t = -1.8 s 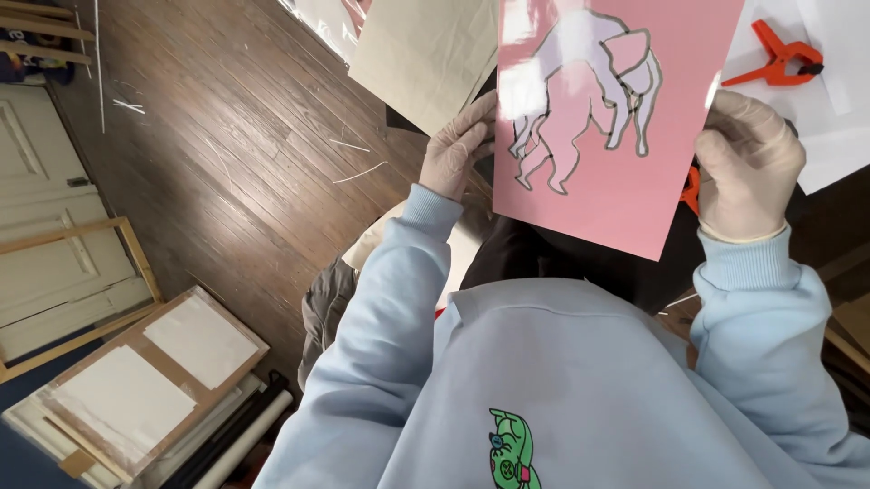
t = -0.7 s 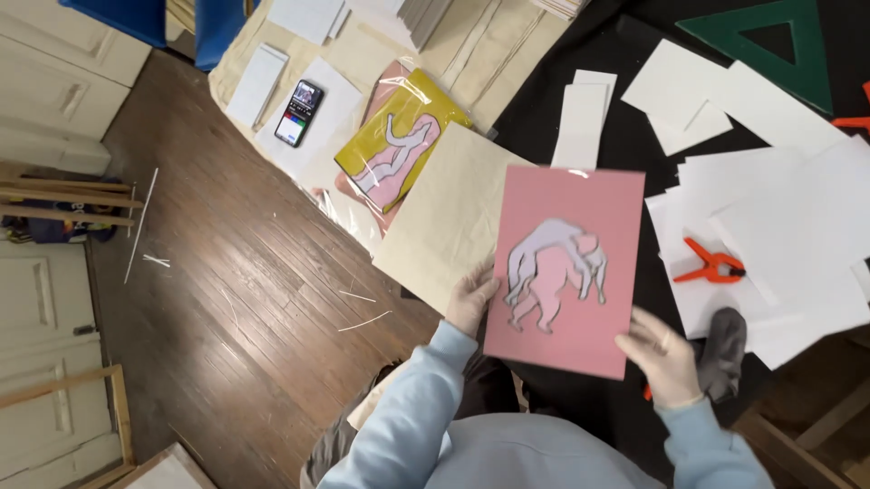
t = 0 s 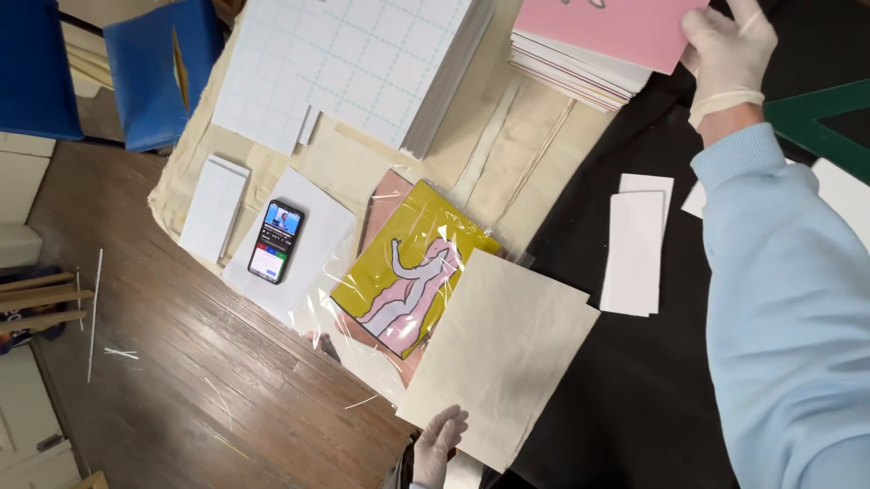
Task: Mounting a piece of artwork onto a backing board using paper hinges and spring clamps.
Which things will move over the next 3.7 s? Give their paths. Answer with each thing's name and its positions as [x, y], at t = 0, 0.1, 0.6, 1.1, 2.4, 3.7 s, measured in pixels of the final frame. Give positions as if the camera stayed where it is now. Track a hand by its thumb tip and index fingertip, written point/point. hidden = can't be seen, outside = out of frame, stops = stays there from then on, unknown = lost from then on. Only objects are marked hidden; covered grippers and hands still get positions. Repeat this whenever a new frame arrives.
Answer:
pink art print with two figures: [612, 16] [603, 20] [614, 29] [607, 30] [561, 15] hidden
white backing board with green grid: [394, 54] [394, 54] [394, 54] [394, 54] [415, 57] outside
left hand: [450, 418]/[456, 409] [449, 419]/[454, 413] [451, 415]/[454, 404] [452, 409]/[455, 399] [439, 431]/[439, 420] outside
right hand: [688, 20]/outside [678, 24]/outside [669, 36]/[685, 10] [662, 42]/[675, 18] [459, 52]/[458, 53] outside

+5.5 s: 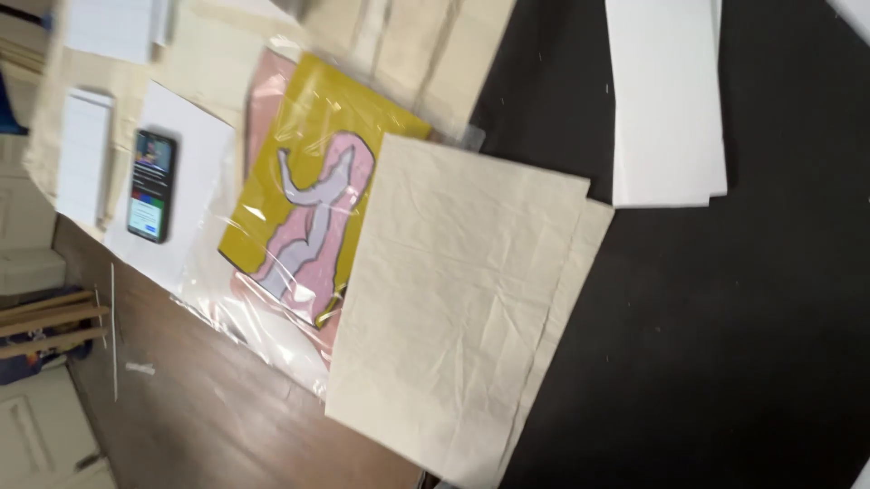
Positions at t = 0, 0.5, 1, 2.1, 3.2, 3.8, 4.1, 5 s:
white backing board with green grid: hidden hidden [793, 438] outside outside outside outside outside
left hand: [499, 353]/[501, 350] [472, 365]/[472, 361] outside outside outside outside outside outside

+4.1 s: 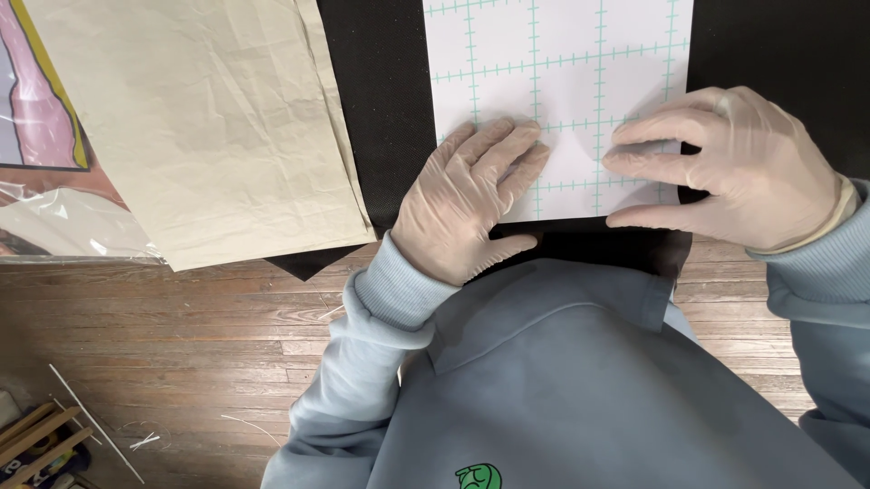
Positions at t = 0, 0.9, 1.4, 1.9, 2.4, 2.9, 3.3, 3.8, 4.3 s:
white backing board with green grid: [560, 71] [554, 51] [546, 38] [550, 45] [563, 49] [565, 47] [561, 52] stops
left hand: [530, 247]/[539, 145] [528, 211]/[529, 125] [524, 200]/[525, 127] [528, 188]/[531, 138] [592, 274]/[585, 203] [590, 262]/[569, 187] [585, 255]/[563, 179] [586, 250]/[566, 175] [580, 247]/[564, 177]
right hand: [622, 226]/[616, 160] [618, 186]/[632, 164] [615, 185]/[629, 160] [618, 176]/[633, 156] [629, 174]/[647, 154] [632, 172]/[651, 156] [630, 178]/[645, 159] [573, 264]/[593, 189] [566, 267]/[589, 180]

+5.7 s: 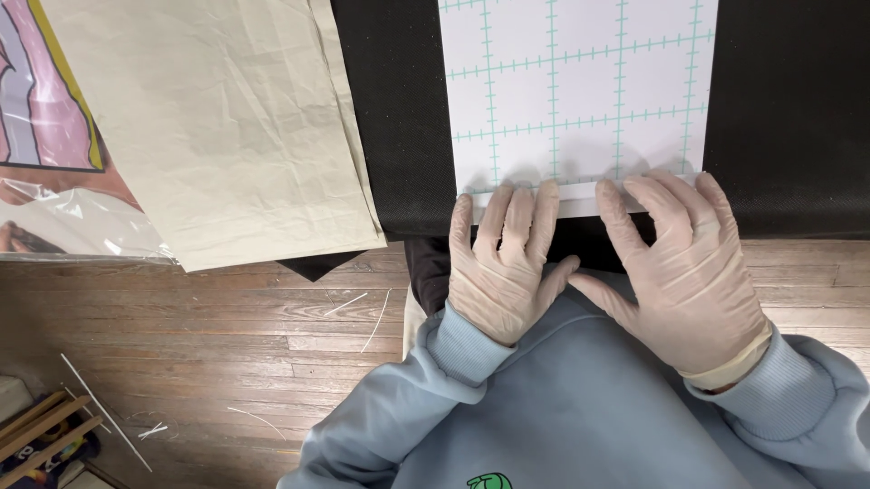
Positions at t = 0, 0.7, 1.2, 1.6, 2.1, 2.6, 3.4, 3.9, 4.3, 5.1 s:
left hand: [575, 264]/[553, 186] [573, 261]/[557, 189] [571, 261]/[557, 189] [563, 260]/[547, 189] [556, 261]/[536, 197] [537, 259]/[517, 198] [561, 287]/[538, 196] [525, 261]/[493, 201] [525, 276]/[498, 201] [516, 274]/[481, 183]
right hand: [569, 285]/[605, 192] [575, 279]/[602, 191] [572, 281]/[598, 191] [574, 276]/[596, 194] [615, 259]/[634, 194] [649, 260]/[665, 199] [587, 266]/[579, 199] [657, 256]/[660, 197] [671, 237]/[673, 192] [551, 213]/[524, 204]

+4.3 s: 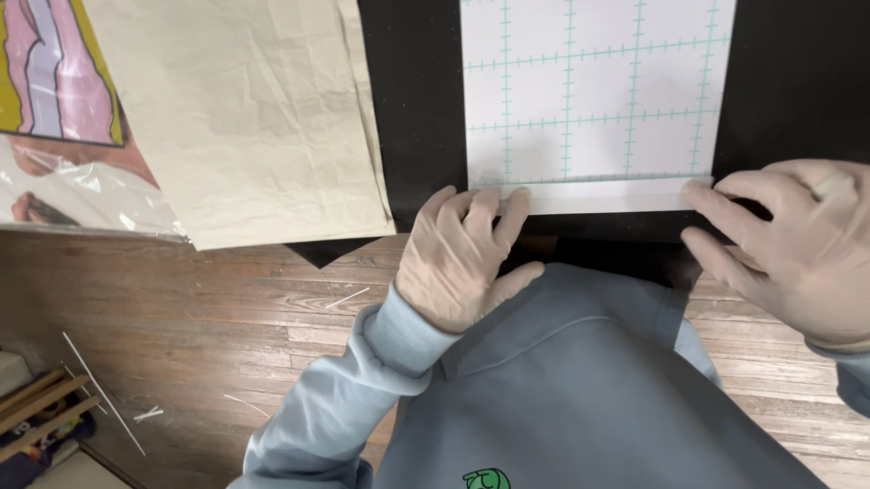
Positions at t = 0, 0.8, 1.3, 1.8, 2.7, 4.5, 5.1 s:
white backing board with green grid: [595, 68] [601, 74] [607, 69] [606, 62] [599, 41] hidden hidden
white board strip: hidden hidden hidden hidden hidden [625, 136] outside
white board strip: hidden hidden hidden hidden hidden outside [776, 104]
left hand: [540, 268]/[520, 190] [532, 265]/[505, 170] [530, 264]/[509, 193] [522, 247]/[497, 174] [582, 308]/[556, 239] [542, 186]/[639, 57] outside
right hand: [689, 237]/[694, 192] [569, 207]/[543, 197] [683, 228]/[659, 201] [727, 228]/[721, 201] outside unknown

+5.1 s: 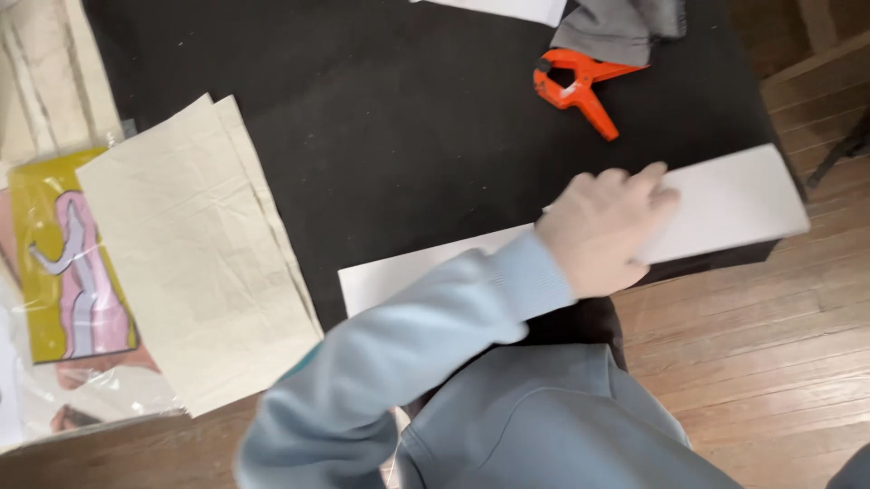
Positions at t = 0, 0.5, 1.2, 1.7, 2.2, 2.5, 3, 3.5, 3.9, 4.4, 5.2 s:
white backing board with green grid: hidden [658, 105] [411, 197] [417, 212] [423, 222] [420, 226] [423, 224] [425, 223] [424, 225] [435, 231] [427, 230]
white board strip: [687, 213] [656, 207] [619, 200] stops
white board strip: [435, 265] [435, 265] [435, 265] [464, 264] [481, 255] [498, 257] [514, 256] [531, 263] [535, 277] [534, 253] [527, 259]
left hand: [628, 259]/[660, 191] [601, 274]/[582, 195] [377, 245]/[334, 202] [393, 332]/[347, 277] [393, 336]/[363, 290] [394, 342]/[366, 297] [398, 345]/[371, 300] [400, 351]/[375, 299] [403, 354]/[362, 298] [390, 353]/[364, 310] [384, 358]/[361, 314]

